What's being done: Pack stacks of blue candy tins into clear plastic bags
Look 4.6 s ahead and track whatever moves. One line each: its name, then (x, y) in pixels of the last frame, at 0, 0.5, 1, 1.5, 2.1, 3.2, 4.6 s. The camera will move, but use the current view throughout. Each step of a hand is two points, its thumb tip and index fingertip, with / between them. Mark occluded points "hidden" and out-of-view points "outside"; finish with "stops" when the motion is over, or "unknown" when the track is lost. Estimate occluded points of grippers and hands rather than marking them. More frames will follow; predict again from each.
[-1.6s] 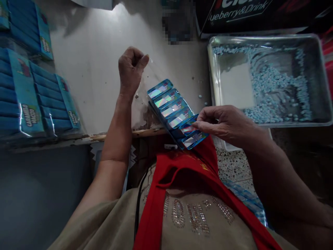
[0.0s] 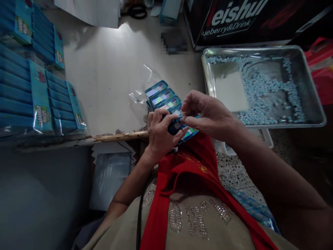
stack of blue candy tins: (171, 111) (170, 113) (171, 112) (171, 110) (172, 109) (173, 113) (173, 125)
clear plastic bag: (153, 96) (153, 98) (154, 97) (155, 94) (156, 91) (163, 102) (171, 115)
left hand: (188, 126)/(180, 119) (184, 129)/(179, 120) (185, 128)/(180, 119) (182, 128)/(177, 119) (182, 127)/(177, 118) (165, 129)/(160, 122) (158, 137)/(158, 144)
right hand: (180, 122)/(184, 113) (173, 124)/(178, 111) (186, 119)/(189, 108) (185, 119)/(189, 108) (181, 116)/(194, 110) (198, 141)/(192, 110) (191, 132)/(189, 134)

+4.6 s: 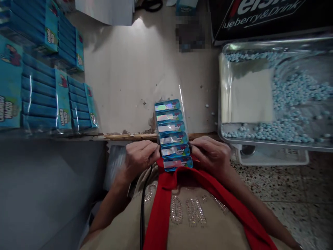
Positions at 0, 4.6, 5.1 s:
stack of blue candy tins: (32, 22) (100, 51) (136, 96)
stack of blue candy tins: (70, 45) (126, 81) (123, 75)
left hand: (157, 146)/(156, 153) (125, 84)/(44, 56) unknown
right hand: (191, 146)/(188, 147) (229, 122)/(229, 110) (237, 111)/(231, 111)

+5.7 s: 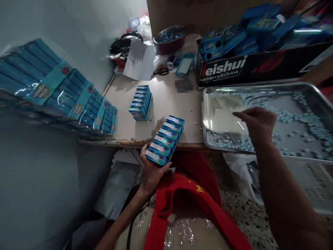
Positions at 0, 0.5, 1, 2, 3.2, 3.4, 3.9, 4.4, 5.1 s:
stack of blue candy tins: (165, 141) (167, 150) (167, 144) (167, 144) (167, 144) (167, 144) (167, 144) (167, 143) (167, 140)
clear plastic bag: (225, 111) (166, 113) (163, 123) (169, 121) (167, 115) (168, 119) (169, 114) (166, 102) (170, 103)
left hand: (171, 164)/(146, 148) (164, 173)/(160, 149) (162, 119)/(163, 118) (161, 121)/(161, 126) (156, 120)/(153, 119) (170, 123)/(169, 115) (156, 121)/(157, 123) (154, 126)/(155, 124) (154, 128)/(156, 125)
right hand: (233, 112)/(239, 116) (170, 113)/(170, 113) (169, 122)/(170, 124) (176, 125)/(180, 127) (182, 121)/(182, 124) (180, 123)/(179, 124) (182, 127)/(181, 129) (179, 127)/(178, 129) (177, 132)/(176, 131)

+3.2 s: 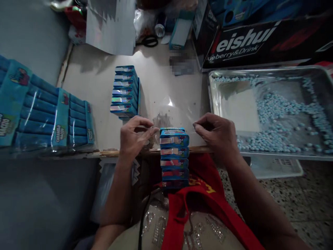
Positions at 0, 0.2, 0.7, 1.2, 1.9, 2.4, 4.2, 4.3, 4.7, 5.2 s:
stack of blue candy tins: (174, 158) (174, 158) (174, 158) (175, 156) (175, 152) (176, 153) (178, 151) (177, 155) (173, 142) (170, 139)
clear plastic bag: (172, 118) (171, 121) (173, 115) (173, 101) (179, 102) (176, 109) (177, 146) (176, 146) (173, 137) (170, 135)
left hand: (157, 126)/(152, 125) (175, 128)/(173, 116) (157, 128)/(158, 130) (156, 139)/(160, 138) (157, 141)/(162, 140) (155, 135)/(153, 132) (163, 180)/(165, 185) (163, 185)/(164, 190) (170, 183)/(158, 152) (173, 169)/(156, 141)
right hand: (195, 127)/(194, 129) (189, 127)/(188, 129) (191, 133)/(190, 135) (193, 137)/(193, 141) (192, 146)/(193, 148) (189, 140)/(192, 144) (201, 184)/(203, 186) unknown

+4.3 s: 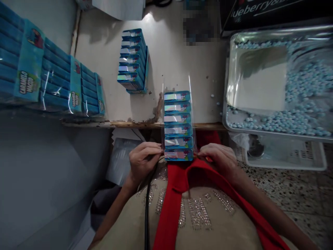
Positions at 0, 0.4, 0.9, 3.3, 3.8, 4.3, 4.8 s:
stack of blue candy tins: (178, 126) (176, 115) (173, 113) (169, 55) stops
stack of blue candy tins: (133, 61) (133, 61) (133, 61) hidden (140, 122) (152, 138) (156, 136)
clear plastic bag: (177, 117) (176, 109) (174, 108) (169, 57) stops
clear plastic bag: hidden hidden hidden hidden (238, 87) (177, 87) (120, 87)
left hand: (162, 150)/(162, 153) (168, 149)/(160, 123) (173, 140)/(159, 113) unknown

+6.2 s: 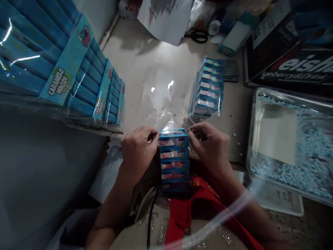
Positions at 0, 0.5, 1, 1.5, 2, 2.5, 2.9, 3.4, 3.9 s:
stack of blue candy tins: (174, 160) (174, 160) (172, 159) (171, 158) (175, 161) (177, 165) (187, 146) (192, 143) (193, 149)
clear plastic bag: (166, 104) (169, 118) (169, 108) (168, 97) (172, 110) (179, 154) (191, 141) (194, 136) (195, 143)
left hand: (156, 132)/(157, 136) (155, 135)/(157, 137) (156, 150)/(158, 150) (153, 141)/(154, 140) (165, 160)/(162, 168) (175, 198)/(176, 197) (172, 172)/(171, 178) (172, 170)/(175, 172) (175, 184)/(175, 176)
right hand: (190, 130)/(189, 134) (191, 136)/(192, 143) (191, 147)/(190, 147) (190, 141)/(189, 141) (197, 156)/(198, 160) (209, 201)/(210, 202) (208, 177)/(209, 174) (212, 177)/(214, 185) (204, 192)/(212, 176)

